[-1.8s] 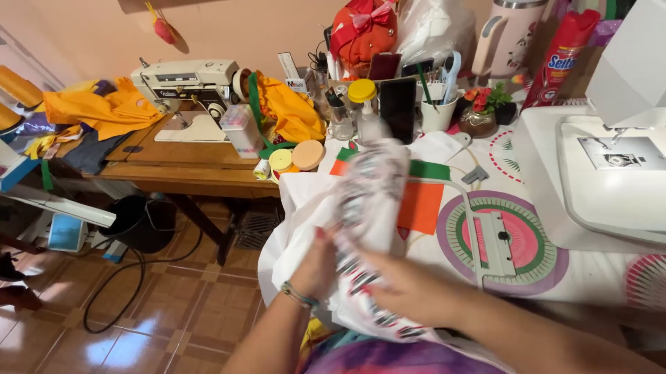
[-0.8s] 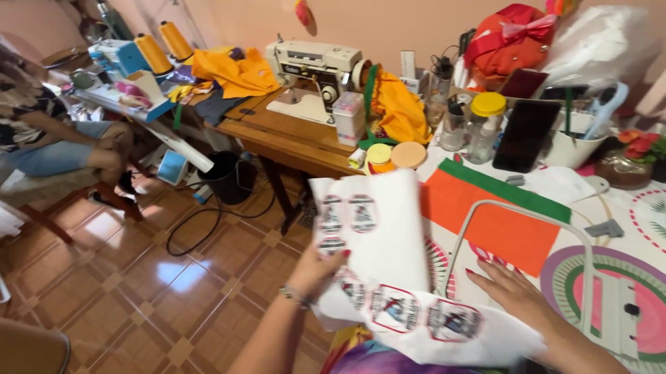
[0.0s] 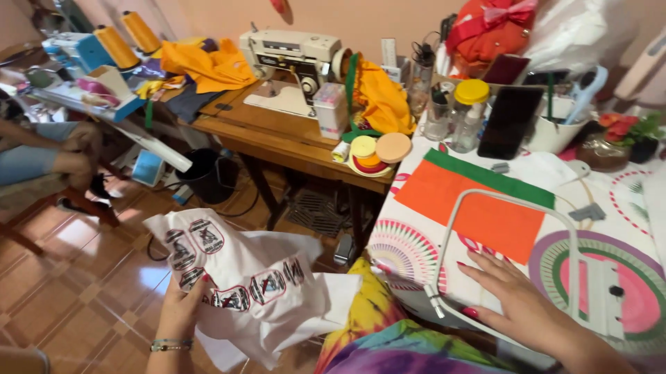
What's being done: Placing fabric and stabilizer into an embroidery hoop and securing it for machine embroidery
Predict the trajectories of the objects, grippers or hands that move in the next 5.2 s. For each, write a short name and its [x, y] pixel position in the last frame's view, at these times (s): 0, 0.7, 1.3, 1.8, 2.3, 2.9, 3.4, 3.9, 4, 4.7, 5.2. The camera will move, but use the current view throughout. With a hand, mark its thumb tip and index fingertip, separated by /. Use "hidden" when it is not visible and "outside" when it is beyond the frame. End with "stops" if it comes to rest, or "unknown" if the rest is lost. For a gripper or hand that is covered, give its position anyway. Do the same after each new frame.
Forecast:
white cloth with embroidered logos: [255, 286] [344, 310] [378, 315] [493, 247] stops
grey embroidery hoop: [505, 272] [510, 270] [519, 268] [517, 270] [520, 269] [524, 261] [526, 261] [537, 242] stops
orange fabric piece with green band: [473, 206] [473, 206] [473, 206] [473, 206] [482, 217] [488, 207] [503, 168] [447, 230] [427, 242] [446, 261] [468, 267]
left hand: [205, 276]/[198, 255] [353, 291]/[365, 281] [399, 302]/[395, 283] [424, 198]/[429, 193] [442, 153]/[432, 152] [462, 151]/[460, 144] [496, 106]/[514, 94] [440, 152]/[439, 156] [414, 168]/[413, 170] [453, 202]/[452, 203] [434, 183]/[435, 182]
right hand: [477, 309]/[459, 268] [475, 315]/[459, 272] [498, 309]/[480, 284] [570, 289]/[565, 268] [571, 293]/[566, 269] [571, 292]/[568, 267] [571, 293]/[565, 268] [580, 208]/[567, 196] [588, 196]/[572, 175] [528, 208]/[521, 178] [547, 289]/[534, 239]

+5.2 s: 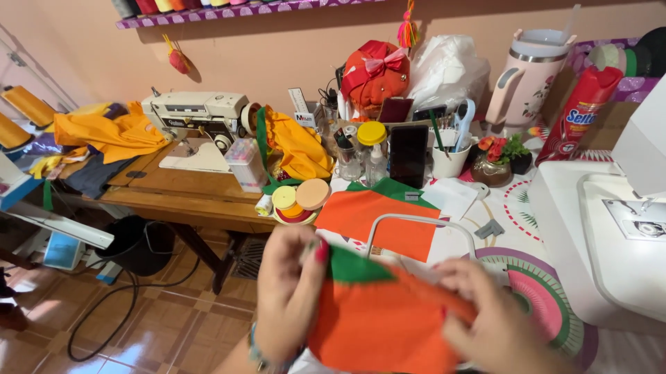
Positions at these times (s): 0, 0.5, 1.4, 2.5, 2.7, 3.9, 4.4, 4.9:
orange fabric piece with green band: [380, 317] [403, 289] stops
small white stabilizer sheet: [450, 195] [433, 190] [436, 174] [455, 187] [441, 235] [418, 294] [421, 294] [445, 279]
left hand: [316, 249]/[319, 246] [367, 223]/[355, 200] [401, 158]/[417, 127] [453, 198]/[435, 176] [437, 244]/[435, 217] [375, 276]/[360, 276] [376, 274]/[364, 275] [409, 251]/[391, 252]
right hand: [456, 320]/[437, 271] [434, 185]/[434, 184] [443, 174]/[447, 174] [490, 209]/[486, 203] [482, 264]/[486, 257] [473, 300]/[472, 277] [472, 301]/[477, 268] [474, 283]/[467, 249]

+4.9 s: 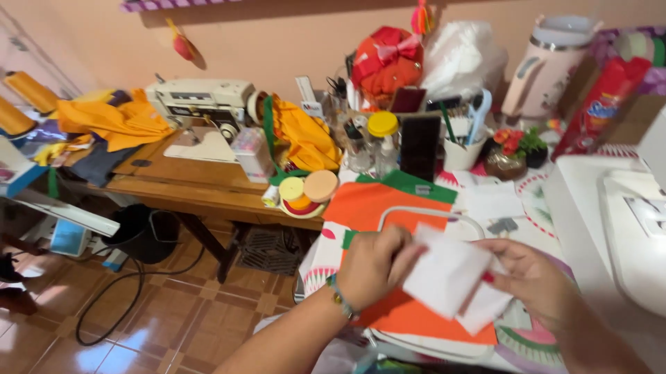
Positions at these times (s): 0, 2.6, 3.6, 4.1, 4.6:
small white stabilizer sheet: [456, 276] [502, 185] stops
long pieced white stabilizer strip: hidden [413, 219] [429, 295] [433, 292] [460, 302]
left hand: [420, 247]/[402, 248] [385, 219]/[390, 201] [406, 305]/[382, 243] [416, 306]/[406, 256] [413, 323]/[414, 265]

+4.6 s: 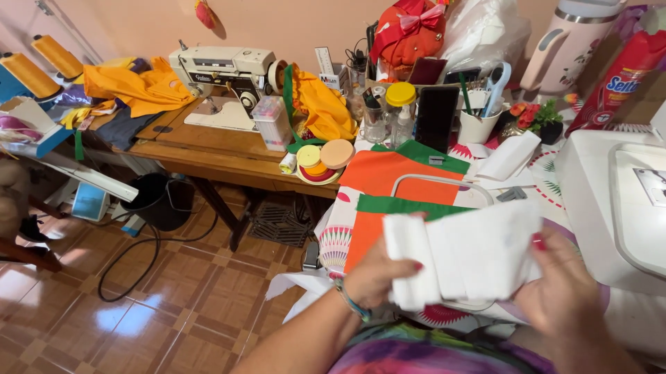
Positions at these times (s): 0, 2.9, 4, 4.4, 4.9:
long pieced white stabilizer strip: [463, 255] [398, 225] [478, 204] [356, 152] [406, 200]
left hand: [419, 268]/[423, 221] [263, 207]/[252, 180] [407, 199]/[412, 184] [272, 110]/[236, 95] [372, 187]/[362, 143]
right hand: [533, 247]/[533, 224] [469, 229]/[475, 172] unknown

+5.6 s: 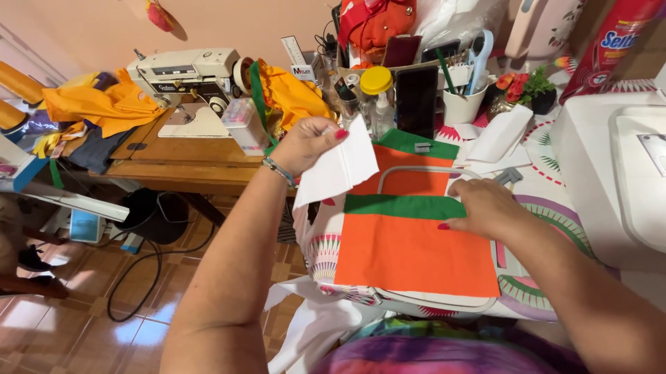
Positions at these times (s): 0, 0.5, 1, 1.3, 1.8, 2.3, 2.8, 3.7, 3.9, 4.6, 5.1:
orange fabric piece with green band: [416, 244] [396, 329] [432, 324] [432, 324] [432, 324] [432, 324] [478, 304] outside [604, 180] [436, 239] [442, 237]
long pieced white stabilizer strip: [335, 168] [427, 201] [436, 222] [444, 222] [329, 218] stops
left hand: [350, 134]/[346, 140] [449, 168]/[439, 168] [473, 211]/[459, 198] [470, 210]/[450, 185] [402, 239]/[389, 199] [403, 244]/[387, 201] [399, 239]/[387, 200] [398, 240]/[395, 205] [398, 241]/[393, 205] [388, 242]/[394, 211] [388, 244]/[392, 212]
right hand: [449, 223]/[452, 195] [480, 315]/[464, 312] [486, 290]/[495, 290] [484, 284]/[493, 284] [489, 290]/[495, 289] [490, 291]/[498, 294] [504, 255]/[479, 251] outside [662, 69]/[659, 59] [484, 191]/[492, 183] [493, 193]/[503, 178]

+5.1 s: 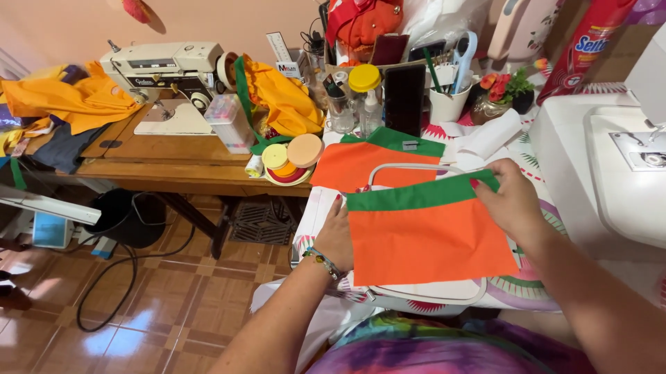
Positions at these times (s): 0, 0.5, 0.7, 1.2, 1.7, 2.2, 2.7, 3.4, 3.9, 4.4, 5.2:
orange fabric piece with green band: [427, 231] [426, 236] [425, 236] [424, 232] [425, 221] [426, 216] [421, 219] [426, 223] stops
left hand: [375, 239]/[378, 207] [378, 230]/[380, 201] [367, 203]/[378, 201] [361, 190]/[351, 197] [363, 180]/[353, 184] [363, 174]/[353, 181] [364, 177]/[351, 176] [393, 228]/[381, 191] [393, 230]/[380, 192] stops
right hand: [475, 187]/[484, 173] [471, 205]/[471, 182] [471, 202]/[468, 186] [476, 200]/[472, 192] [488, 192]/[474, 182] [490, 191]/[474, 176] [473, 223]/[470, 205] [475, 226]/[469, 207] [476, 231]/[470, 208] [477, 233]/[469, 211] [467, 225]/[465, 194]

